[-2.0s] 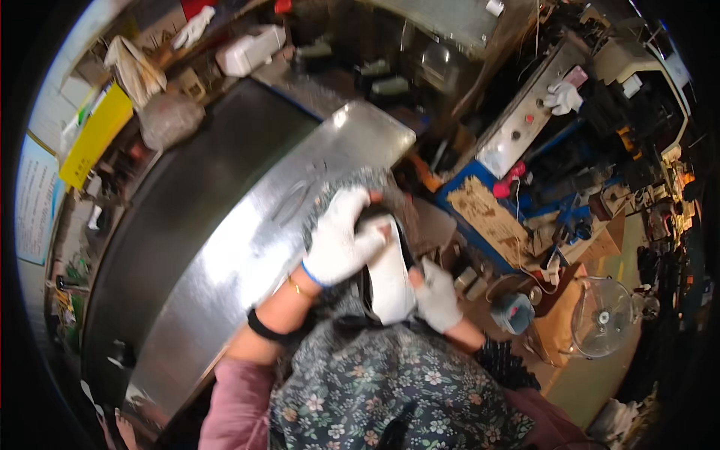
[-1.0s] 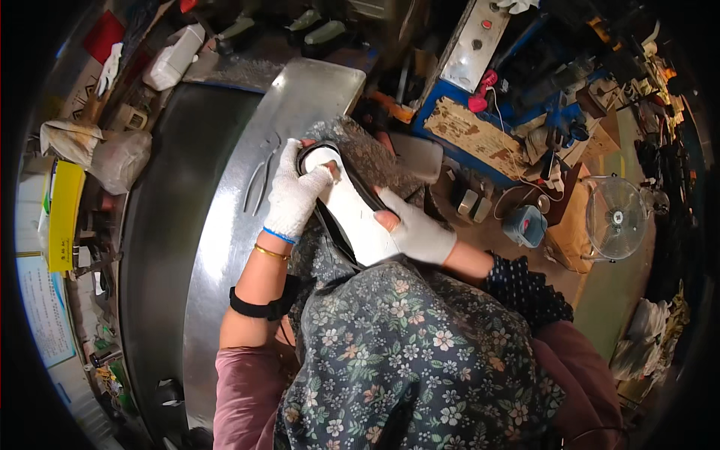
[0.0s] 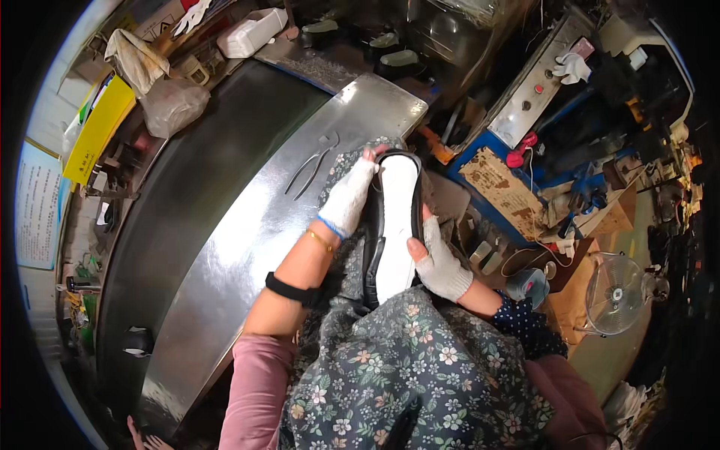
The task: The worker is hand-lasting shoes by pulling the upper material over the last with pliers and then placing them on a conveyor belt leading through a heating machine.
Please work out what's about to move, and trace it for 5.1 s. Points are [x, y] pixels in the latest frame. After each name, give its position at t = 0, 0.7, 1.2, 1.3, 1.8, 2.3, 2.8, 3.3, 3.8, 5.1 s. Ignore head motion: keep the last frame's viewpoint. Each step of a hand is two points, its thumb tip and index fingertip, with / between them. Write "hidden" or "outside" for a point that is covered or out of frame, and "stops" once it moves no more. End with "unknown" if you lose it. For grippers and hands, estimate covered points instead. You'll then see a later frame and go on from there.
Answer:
black shoe on last with white insole: [394, 228] [398, 234] [408, 242] [457, 220] [459, 201] [424, 66] stops
black shoe on last with white insole: [137, 341] [137, 341] [137, 341] [137, 341] [137, 341] [137, 341] [137, 341] [137, 341] [143, 325] [193, 205]
left hand: [369, 154]/[378, 147] [389, 181]/[378, 160] [433, 221]/[400, 164] [459, 269]/[465, 191] [339, 186]/[328, 170] [341, 191]/[332, 174] [342, 188]/[332, 170] [310, 213]/[297, 197] [152, 325]/[136, 336] [184, 227]/[163, 212]
right hand: [409, 242]/[425, 204] [413, 155]/[392, 157] [424, 185]/[410, 166] [481, 170]/[447, 160] [522, 225]/[487, 216] [404, 82]/[432, 74] [402, 141]/[401, 128] [367, 221]/[363, 215] [361, 219]/[357, 210] [359, 224]/[357, 214]

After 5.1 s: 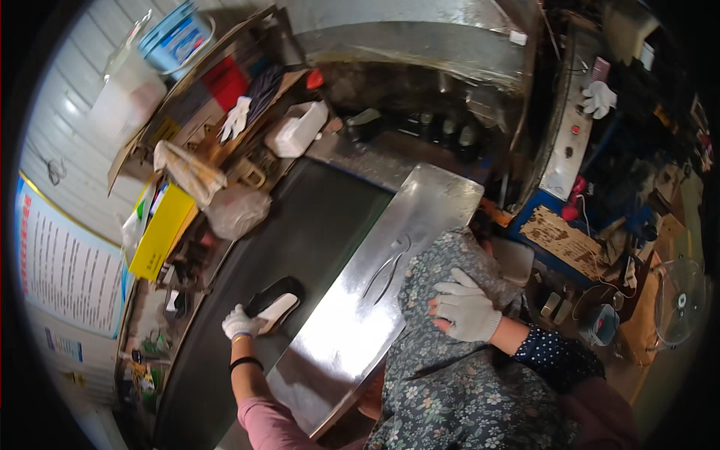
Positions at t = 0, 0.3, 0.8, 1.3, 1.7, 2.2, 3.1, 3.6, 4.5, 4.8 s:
black shoe on last with white insole: [271, 306] [271, 315] [460, 321] [476, 335] [467, 307] [480, 322] [465, 335] [471, 328] [467, 320] [472, 328]
left hand: [261, 322]/[238, 308] [268, 322]/[257, 317] [409, 341]/[408, 289] [444, 271]/[452, 262] [457, 264]/[446, 241] [457, 279]/[448, 259] [460, 287]/[450, 266] [476, 280]/[460, 259] [426, 282]/[441, 276] [467, 273]/[462, 261]
right hand: [440, 322]/[438, 313] [434, 323]/[434, 316] [452, 294]/[453, 262] [481, 307]/[476, 284] [492, 293]/[499, 295] [478, 301]/[485, 297] [476, 300]/[482, 303] [489, 325]/[488, 308] [485, 327]/[491, 293] [493, 293]/[488, 277]

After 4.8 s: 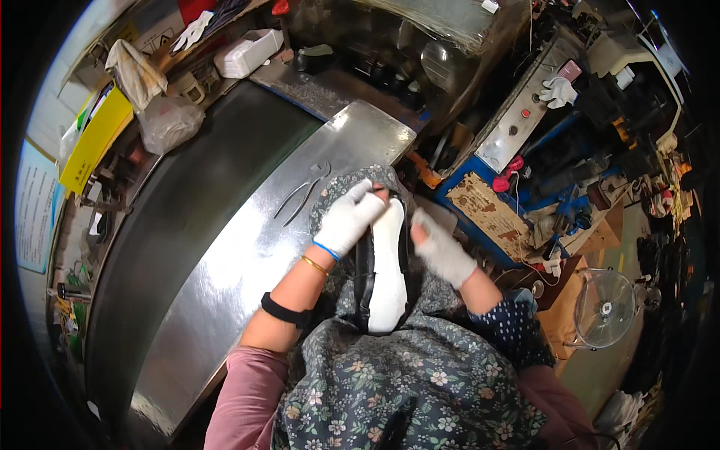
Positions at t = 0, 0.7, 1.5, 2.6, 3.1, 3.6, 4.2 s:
black shoe on last with white insole: [384, 264] [388, 260] [425, 288] [345, 62] stops
left hand: [383, 196]/[381, 189] [392, 220]/[366, 185] [331, 206]/[320, 189] [314, 216]/[306, 203] [351, 271]/[351, 257] [368, 269]/[370, 255] [367, 268]/[365, 249]
right hand: [408, 226]/[406, 213] [394, 198]/[381, 188] [491, 273]/[468, 269] [330, 280]/[322, 272] [333, 274]/[332, 267] [343, 276]/[334, 270] [356, 262]/[339, 266]

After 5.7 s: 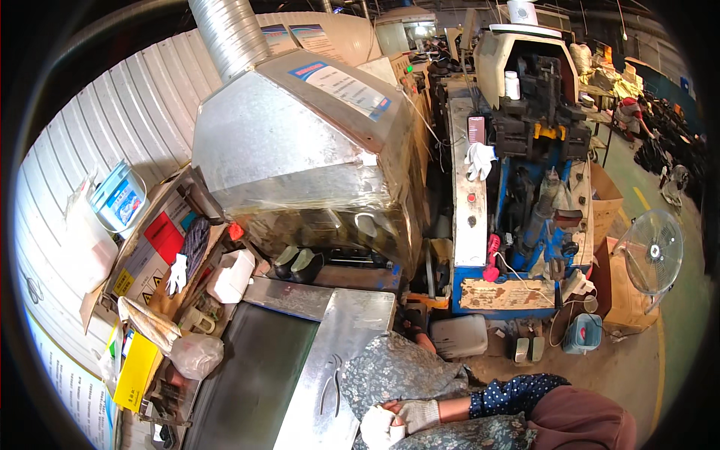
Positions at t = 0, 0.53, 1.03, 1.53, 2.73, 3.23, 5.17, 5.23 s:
black shoe on last with white insole: hidden hidden hidden hidden outside hidden [422, 425] [420, 417]
left hand: [398, 418]/[395, 416] [398, 417]/[396, 412] [406, 416]/[401, 411] [414, 417]/[405, 409] outside outside [355, 380]/[366, 372] [359, 380]/[367, 370]
right hand: [401, 407]/[388, 413] [388, 429]/[379, 427] [394, 426]/[388, 429] [402, 427]/[388, 423] [410, 429]/[400, 431] [395, 440]/[383, 435] [389, 401]/[377, 383] [392, 395]/[380, 374]

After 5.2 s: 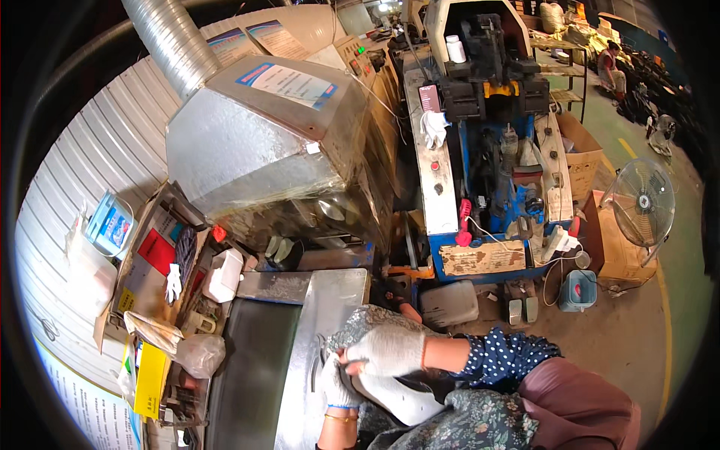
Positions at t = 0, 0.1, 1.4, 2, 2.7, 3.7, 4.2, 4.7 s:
black shoe on last with white insole: [394, 394] [391, 386] [378, 376] [380, 374] [392, 383] [392, 386] [398, 378] [459, 382]
left hand: [330, 354]/[341, 346] [332, 354]/[341, 344] [336, 363]/[336, 353] [366, 388]/[361, 392] [360, 344]/[360, 330] [370, 351]/[359, 333] [378, 337]/[368, 325] [340, 365]/[332, 357]
right hand: [352, 370]/[343, 354] [356, 365]/[347, 346] [378, 371]/[380, 350] [383, 370]/[387, 340] [361, 330]/[352, 334] [372, 356]/[361, 331] [386, 334]/[380, 320] [499, 343]/[487, 346]

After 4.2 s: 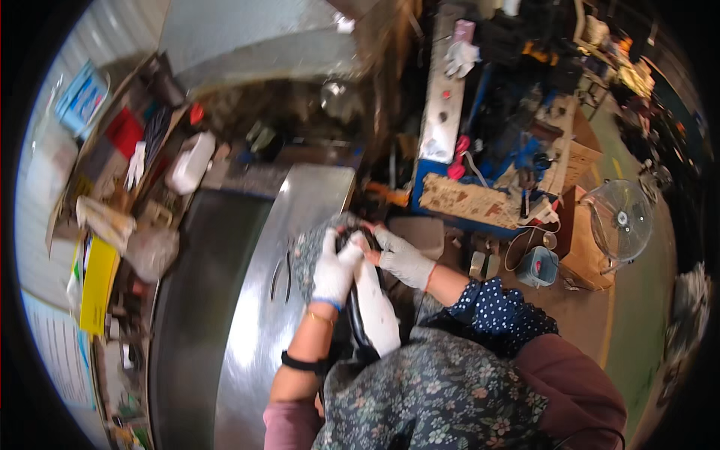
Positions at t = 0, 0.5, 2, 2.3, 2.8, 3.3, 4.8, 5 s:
black shoe on last with white insole: [370, 298] [434, 317] [279, 148] [279, 148] [279, 148] [279, 148] [294, 139] [279, 143]
left hand: [368, 243]/[356, 229] [309, 273]/[301, 263] [298, 290]/[287, 280] [297, 286]/[288, 277] [292, 298]/[282, 288] [302, 292]/[288, 280] [296, 287]/[286, 274] [293, 291]/[284, 280]
right hand: [375, 243]/[368, 227] [484, 282]/[470, 283] [346, 333]/[336, 331] [473, 216]/[477, 199] [510, 203]/[517, 202] [518, 206]/[509, 201] [295, 148]/[295, 134] [282, 181]/[278, 172]

